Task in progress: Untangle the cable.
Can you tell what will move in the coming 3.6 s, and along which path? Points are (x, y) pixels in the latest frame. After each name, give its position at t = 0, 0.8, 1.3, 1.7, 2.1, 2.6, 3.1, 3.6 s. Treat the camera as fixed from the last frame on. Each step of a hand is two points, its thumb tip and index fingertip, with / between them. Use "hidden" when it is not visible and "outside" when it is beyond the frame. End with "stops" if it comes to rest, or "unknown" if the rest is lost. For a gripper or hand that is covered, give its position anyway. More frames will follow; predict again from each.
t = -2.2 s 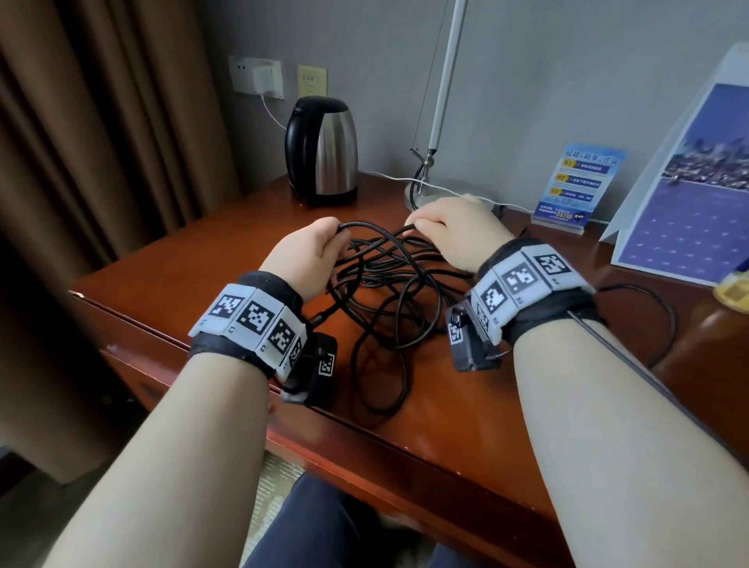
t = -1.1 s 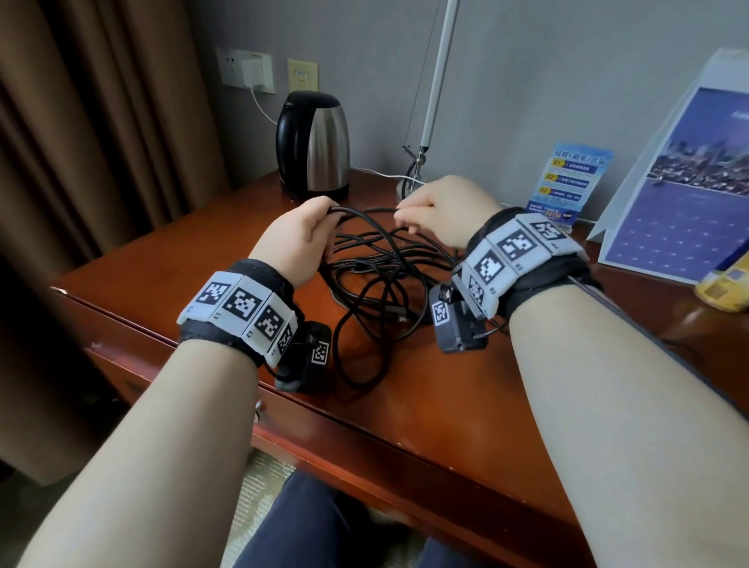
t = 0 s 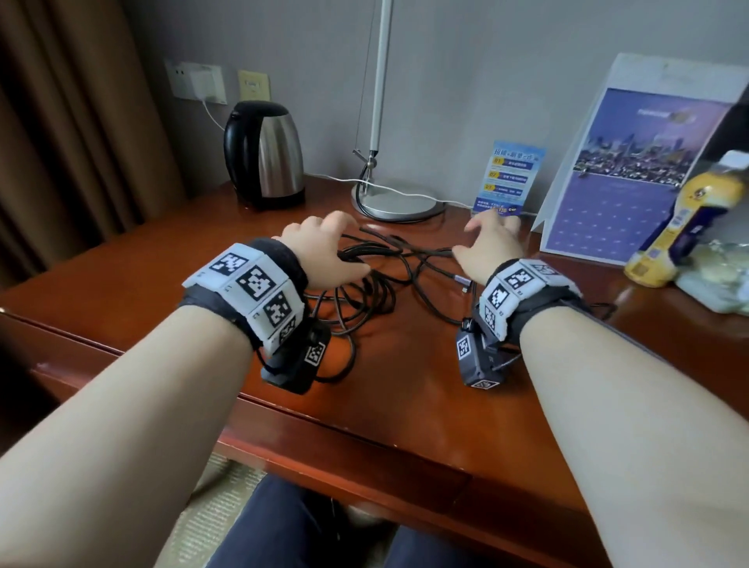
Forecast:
long black cable: (369, 281) (351, 272) (314, 222) (286, 174) (286, 170) (265, 172) (253, 210) (291, 232)
left hand: (364, 266)/(350, 221) (307, 303)/(306, 283) (303, 233)/(281, 212) (277, 182)/(248, 160) (269, 165)/(266, 164) (244, 175)/(244, 175) (240, 184)/(253, 189) (267, 237)/(251, 198)
right hand: (458, 244)/(466, 229) (460, 269)/(455, 276) (466, 221)/(460, 203) (351, 289)/(341, 257) (320, 258)/(331, 264) (281, 304)/(279, 274) (296, 219)/(311, 241) (358, 132)/(355, 161)

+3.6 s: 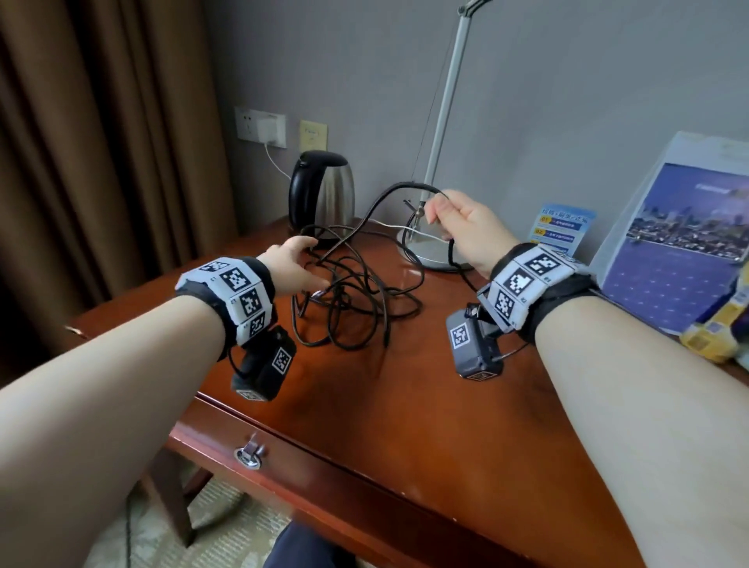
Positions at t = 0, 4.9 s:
long black cable: (353, 281) (333, 327)
left hand: (328, 283)/(313, 244) (333, 271)/(331, 270)
right hand: (431, 197)/(427, 224) (394, 303)/(404, 299)

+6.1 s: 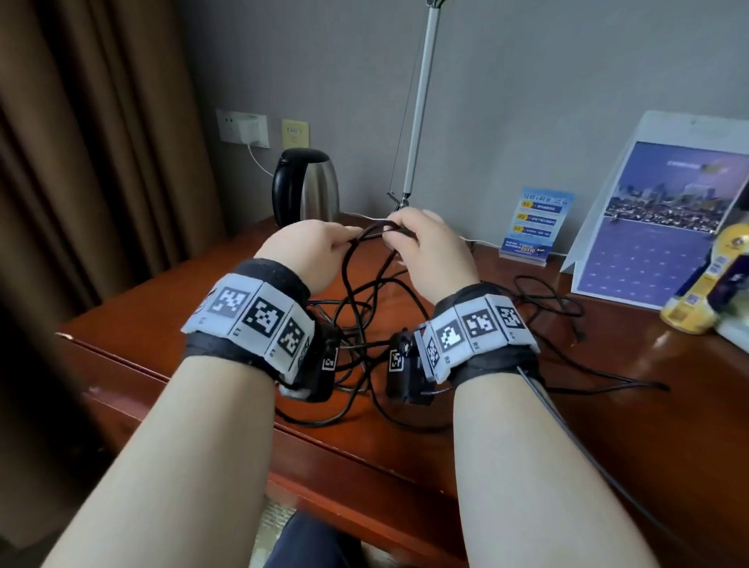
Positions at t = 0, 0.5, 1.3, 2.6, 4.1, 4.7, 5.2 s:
long black cable: (363, 334) (353, 337) (387, 303) (396, 307) (392, 318) stops
left hand: (345, 233)/(363, 220) (294, 228)/(303, 224) (342, 131)/(339, 157) (372, 149)/(356, 177) (371, 173)/(363, 186) (355, 196)/(338, 217) (342, 215)/(328, 242)
right hand: (388, 228)/(378, 226) (398, 245)/(391, 252) (436, 204)/(430, 210) (432, 209)/(424, 213) (437, 240)/(426, 234) (441, 248)/(429, 241) (436, 264)/(431, 262)

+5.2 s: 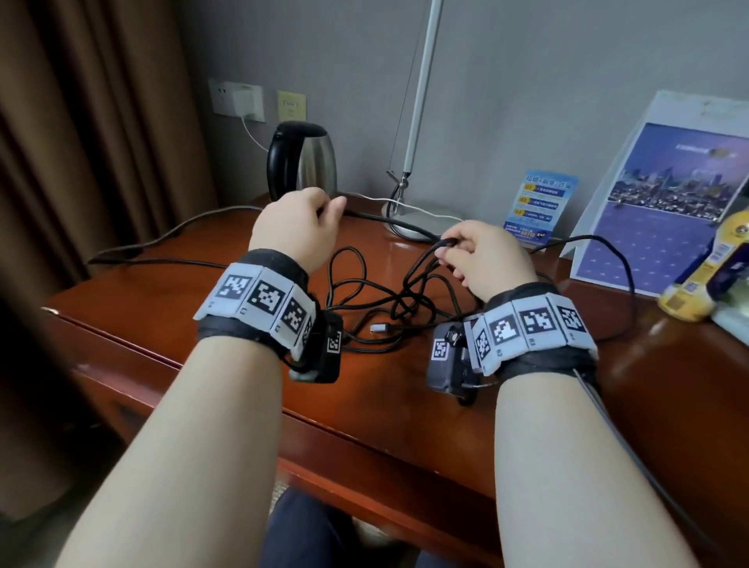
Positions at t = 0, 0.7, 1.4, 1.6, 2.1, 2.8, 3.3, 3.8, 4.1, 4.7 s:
long black cable: (392, 299) (398, 304) (404, 303) (399, 305) (399, 306) (404, 310) (418, 307) (421, 308) (430, 309) (445, 305)
left hand: (340, 190)/(325, 218) (337, 179)/(338, 211) (385, 159)/(365, 193) (421, 170)/(396, 197) (431, 179)/(384, 200) (409, 243)/(378, 249) (433, 195)/(409, 217) (412, 170)/(407, 183) (445, 153)/(432, 186) (443, 185)/(424, 205)
right hand: (436, 244)/(432, 242) (460, 237)/(438, 232) (446, 221)/(436, 224) (442, 216)/(415, 213) (455, 220)/(433, 216) (441, 217)/(420, 212) (468, 215)/(455, 219) (481, 216)/(476, 221) (488, 215)/(489, 227) (471, 223)/(456, 220)

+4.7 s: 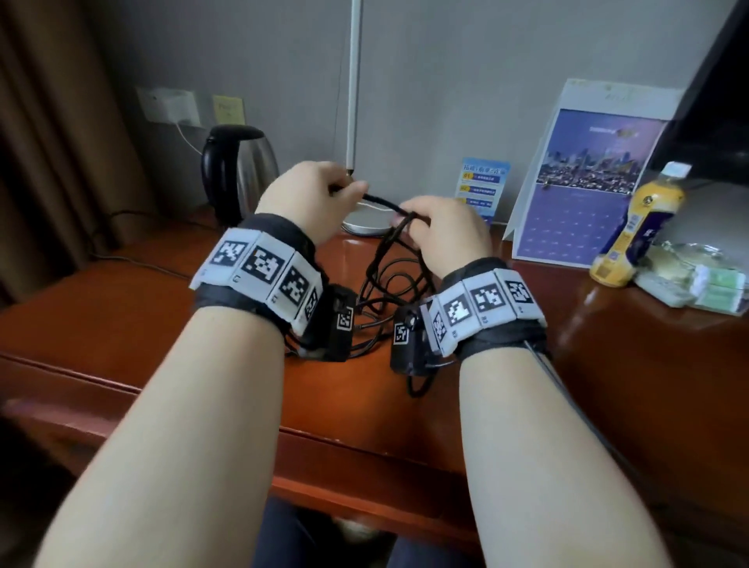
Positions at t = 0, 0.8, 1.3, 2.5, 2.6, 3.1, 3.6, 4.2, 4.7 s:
long black cable: (384, 293) (371, 299) (363, 302) (362, 302) (361, 303) (370, 304) (362, 292) (376, 298) (364, 304)
left hand: (367, 177)/(353, 198) (334, 211)/(338, 213) (295, 223)/(315, 210) (332, 91)/(317, 142) (333, 116)/(322, 165) (381, 198)/(370, 226) (289, 116)/(294, 147) (355, 143)/(366, 155) (285, 100)/(296, 104)
right hand: (400, 212)/(388, 210) (397, 235)/(378, 227) (413, 236)/(392, 228) (414, 230)/(410, 217) (419, 224)/(411, 217) (419, 196)/(413, 197) (456, 202)/(445, 207) (408, 206)/(411, 232) (411, 193)/(401, 227)

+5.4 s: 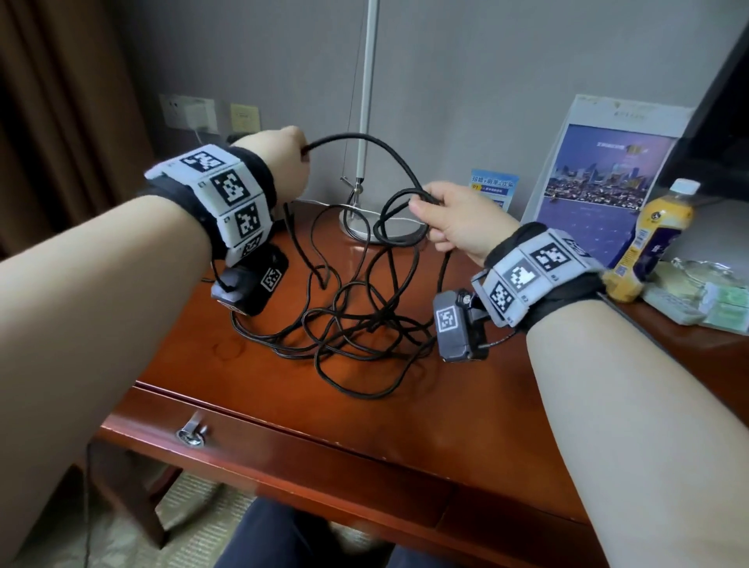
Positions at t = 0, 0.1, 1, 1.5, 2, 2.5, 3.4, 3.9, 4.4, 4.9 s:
long black cable: (363, 307) (364, 310) (369, 316) (363, 320) (359, 323) (413, 303) (409, 284) (417, 294) (433, 313) (379, 293)
left hand: (304, 157)/(298, 157) (327, 168)/(330, 161) (294, 160)/(281, 152) (275, 147)/(284, 161) (305, 272)/(324, 282) (361, 323)/(359, 324) (318, 130)/(322, 158) (329, 241)/(320, 242) (417, 253)/(398, 254) (393, 215)/(369, 238)
right hand: (408, 201)/(411, 210) (400, 203)/(400, 217) (481, 203)/(461, 213) (463, 224)/(453, 201) (398, 313)/(414, 327) (489, 251)/(484, 268) (433, 268)/(439, 252) (466, 240)/(498, 269) (509, 194)/(499, 229) (384, 329)/(392, 309)

